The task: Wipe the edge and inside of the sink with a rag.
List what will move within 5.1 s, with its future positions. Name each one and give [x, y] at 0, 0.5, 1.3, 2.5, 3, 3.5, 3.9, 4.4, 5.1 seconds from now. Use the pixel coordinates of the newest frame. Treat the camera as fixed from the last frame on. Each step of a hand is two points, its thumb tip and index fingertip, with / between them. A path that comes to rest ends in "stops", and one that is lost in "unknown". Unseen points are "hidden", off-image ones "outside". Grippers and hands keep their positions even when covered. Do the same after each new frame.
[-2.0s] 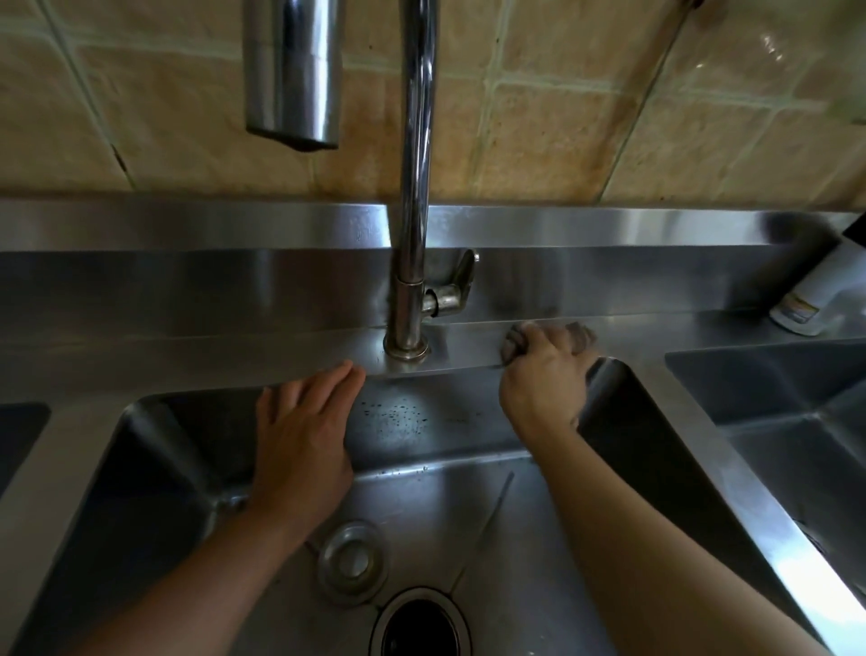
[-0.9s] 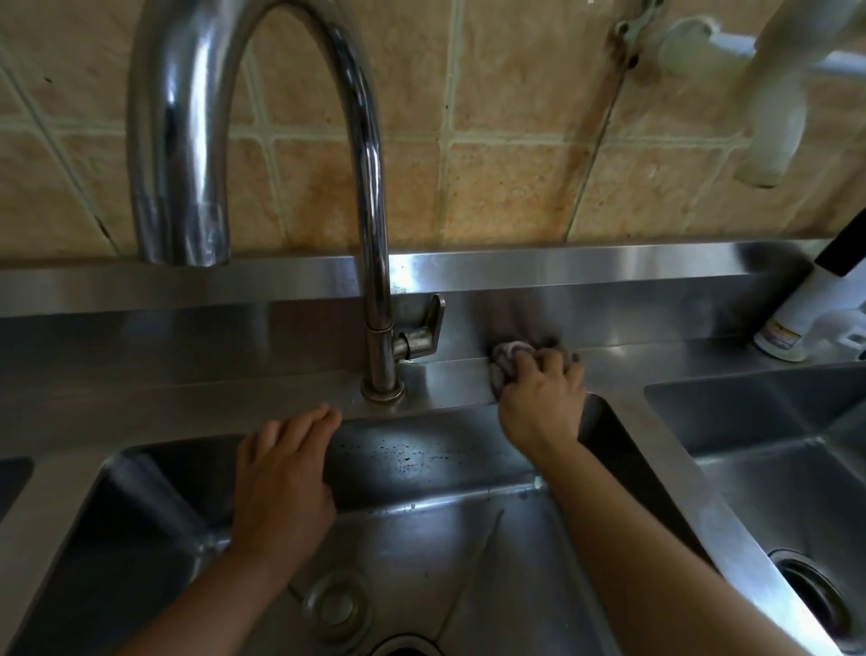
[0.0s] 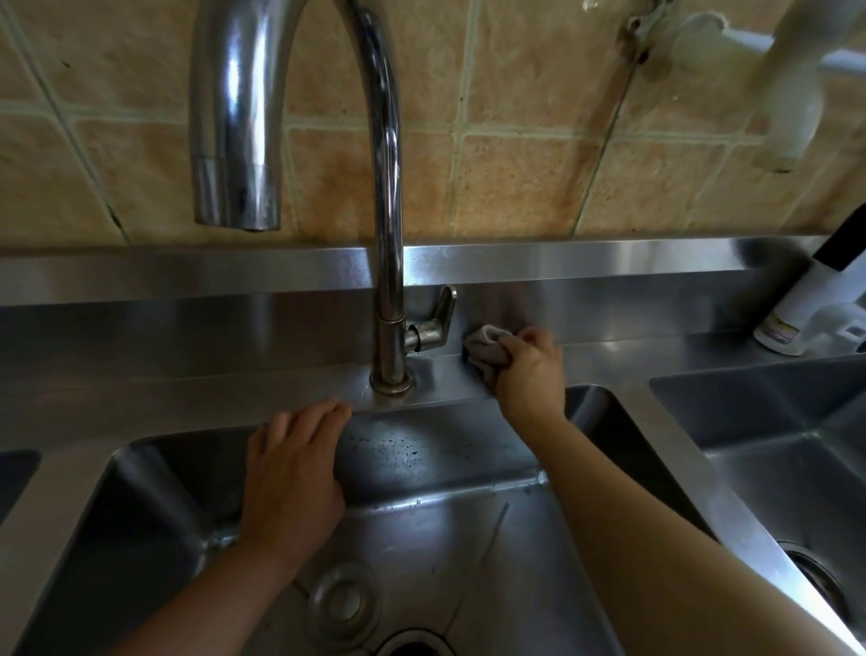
gray-brown rag: [490, 352] [486, 356] [471, 430] [526, 468] [375, 498] [471, 464] [372, 422] [341, 495] [287, 513]
left hand: [317, 504]/[343, 419] [322, 494]/[345, 412] [313, 489]/[341, 411] [313, 478]/[336, 409] [316, 482]/[341, 408] [308, 485]/[343, 406] [228, 472]/[254, 387] [191, 484]/[225, 405] [130, 481]/[139, 426]
right hand: [499, 354]/[494, 337] [493, 365]/[494, 339] [455, 438]/[498, 407] [535, 461]/[543, 461] [384, 504]/[392, 493] [473, 462]/[498, 452] [381, 425]/[416, 399] [351, 489]/[370, 480] [295, 506]/[315, 490]

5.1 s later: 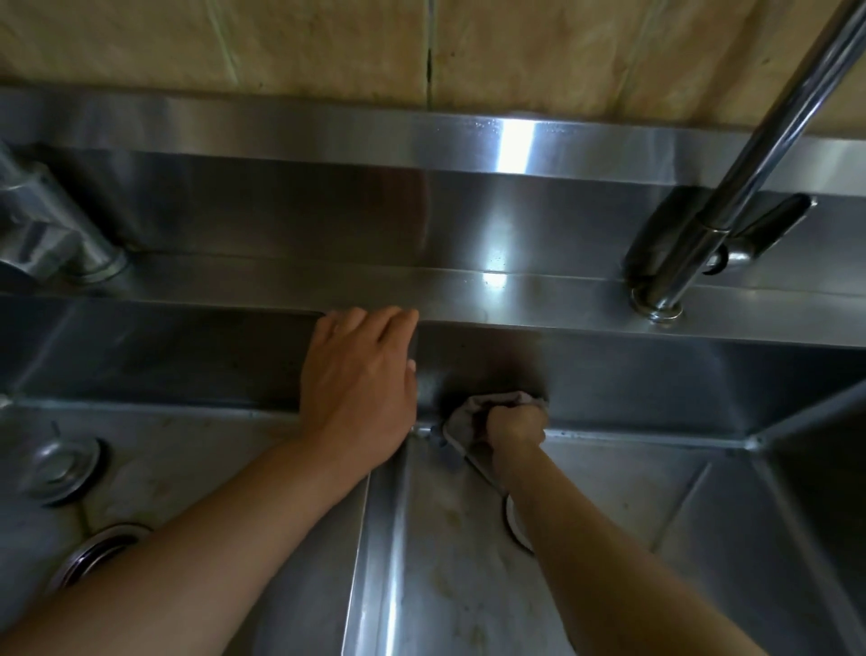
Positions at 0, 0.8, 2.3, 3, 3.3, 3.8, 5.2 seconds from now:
gray-brown rag: [482, 418] [438, 388] [415, 434] [393, 626] [417, 460] [402, 584] outside
left hand: [410, 358]/[412, 306] [363, 372]/[379, 338] [367, 365]/[381, 327] [357, 381]/[366, 361] [329, 568]/[346, 487] [326, 574]/[342, 487] outside
right hand: [494, 414]/[506, 403] [437, 388]/[442, 380] [427, 439]/[426, 415] [413, 602]/[404, 562] [428, 448]/[429, 424] [399, 588]/[392, 539] outside

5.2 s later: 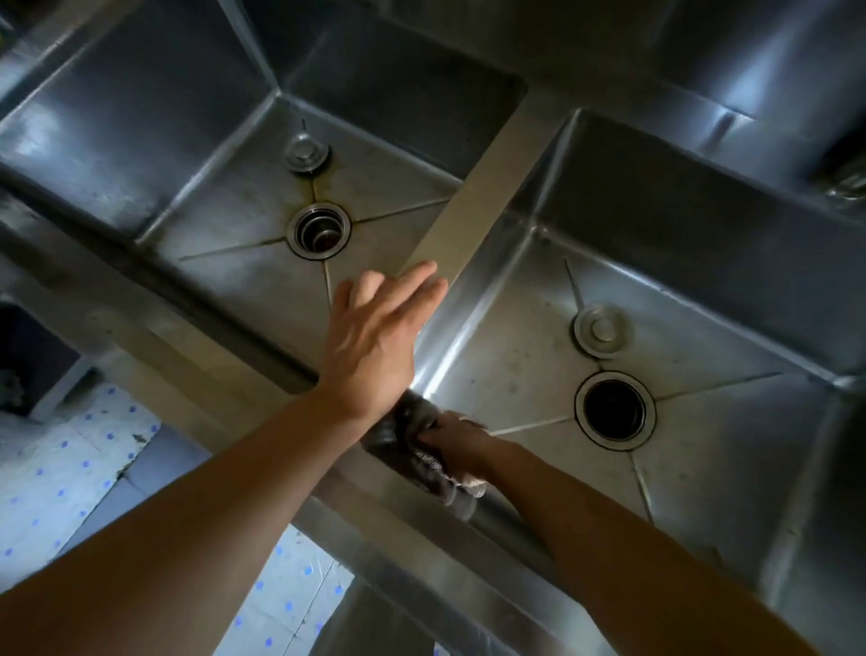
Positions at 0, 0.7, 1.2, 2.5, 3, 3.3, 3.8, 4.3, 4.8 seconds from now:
gray-brown rag: [432, 460] [555, 529] [654, 598] [762, 654] outside [771, 611] [772, 540] [826, 421] [828, 391]
left hand: [393, 318]/[433, 281] [525, 481]/[518, 469] [668, 559]/[650, 543] [720, 640]/[766, 642] outside/[781, 649] unknown
right hand: [418, 456]/[422, 432] [563, 540]/[535, 519] [674, 607]/[635, 590] outside outside outside outside outside outside

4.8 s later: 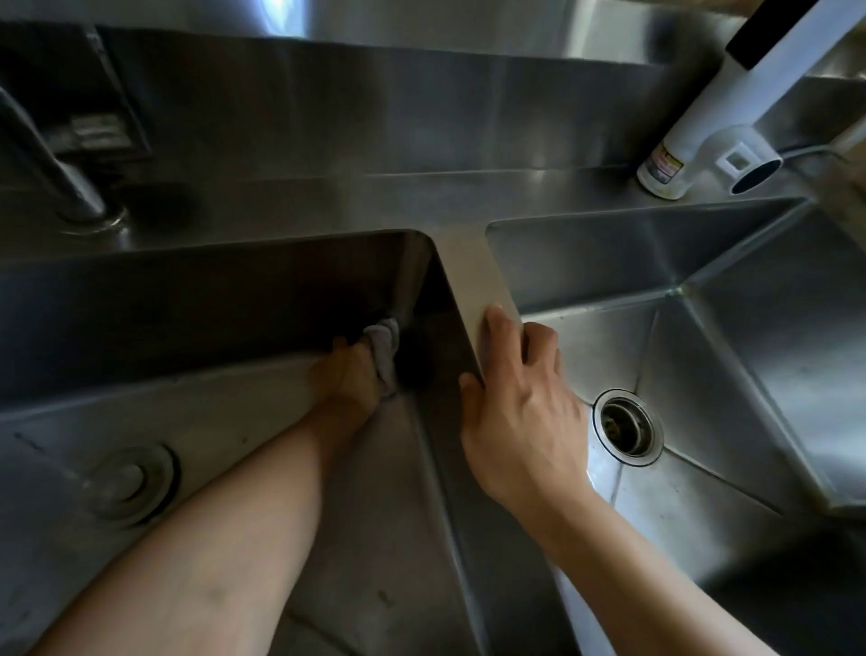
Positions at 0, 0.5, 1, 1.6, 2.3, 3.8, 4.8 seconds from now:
gray-brown rag: [382, 354] [282, 375] [264, 423] [355, 359] [320, 380] [98, 454] [245, 513]
round metal drain stopper: [129, 483] [129, 483] [129, 483] [133, 478] hidden outside [159, 437]
left hand: [389, 367]/[374, 343] [282, 399]/[272, 379] [275, 489]/[268, 430] [161, 507]/[107, 427] [177, 588]/[203, 548] outside [167, 488]/[147, 411]
right hand: [462, 372]/[488, 303] [460, 384]/[487, 313] [249, 445]/[249, 377] [346, 373]/[365, 340] [324, 398]/[321, 358] [94, 479]/[57, 454] [253, 521]/[243, 488]

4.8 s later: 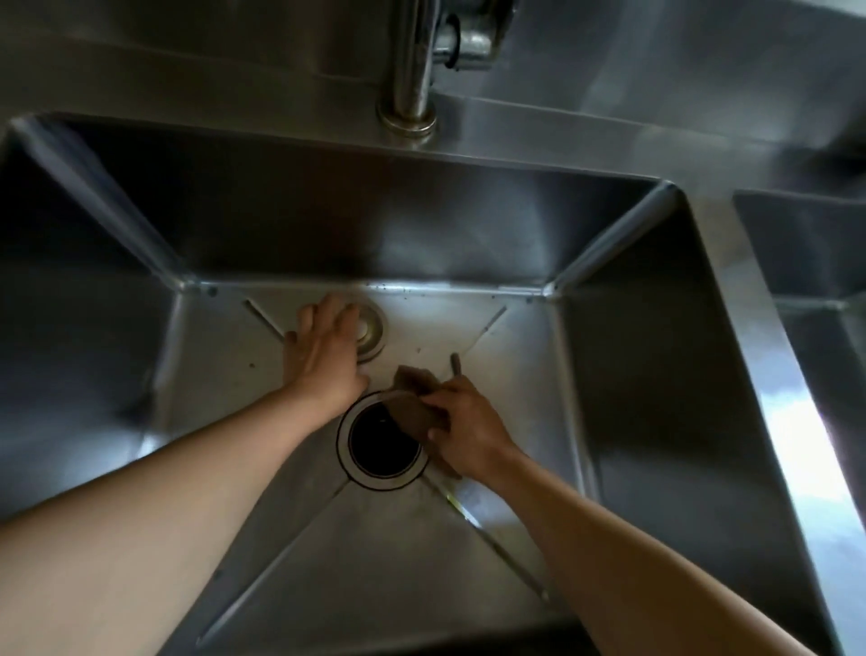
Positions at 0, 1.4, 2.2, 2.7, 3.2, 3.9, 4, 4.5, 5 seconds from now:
gray-brown rag: [422, 411] [540, 562] [426, 379] [192, 502] [317, 407] [359, 449] [373, 441] [399, 463] [323, 512]
left hand: [365, 373]/[357, 305] [290, 537]/[310, 467] [162, 474]/[185, 403] outside/[32, 435] [1, 504]/[32, 469] outside/[22, 491] [4, 510]/[32, 482] [41, 496]/[85, 434] outside
right hand: [431, 419]/[419, 390] [527, 561]/[560, 523] [423, 394]/[429, 374] [165, 555]/[134, 503] [313, 429]/[306, 389] [349, 485]/[341, 451] [364, 467]/[360, 426] [384, 506]/[389, 414] [306, 536]/[295, 443]

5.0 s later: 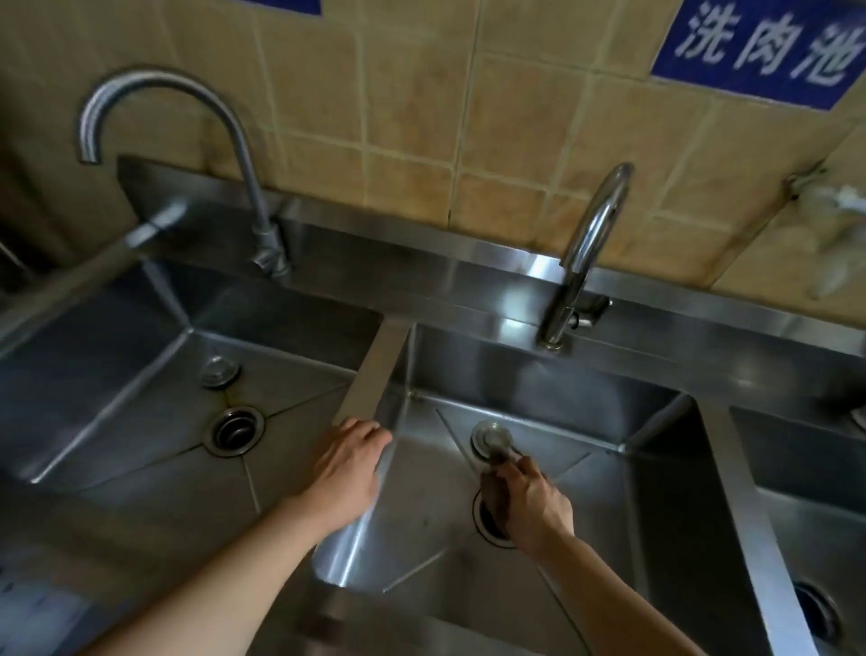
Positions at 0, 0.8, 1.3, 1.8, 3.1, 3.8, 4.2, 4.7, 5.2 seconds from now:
gray-brown rag: [501, 487] [378, 393] [271, 391] [280, 368] [250, 399] [251, 361] [247, 418] [352, 355] [284, 328]
round metal drain stopper: [219, 371] [219, 371] [219, 371] [219, 371] [208, 364] [199, 382] [215, 370] [257, 374] [242, 365]
left hand: [379, 459]/[396, 431] [176, 400]/[197, 357] [129, 404]/[155, 369] [127, 352]/[150, 321] [203, 376]/[221, 341] [198, 404]/[223, 366] [221, 391]/[242, 355] [258, 396]/[284, 358] [191, 342]/[214, 317]
right hand: [495, 492]/[492, 457] [364, 402]/[383, 371] [252, 412]/[277, 371] [264, 380]/[303, 346] [245, 409]/[241, 394] [250, 371]/[248, 350] [260, 419]/[245, 413] [347, 355]/[364, 352] [289, 325]/[302, 323]

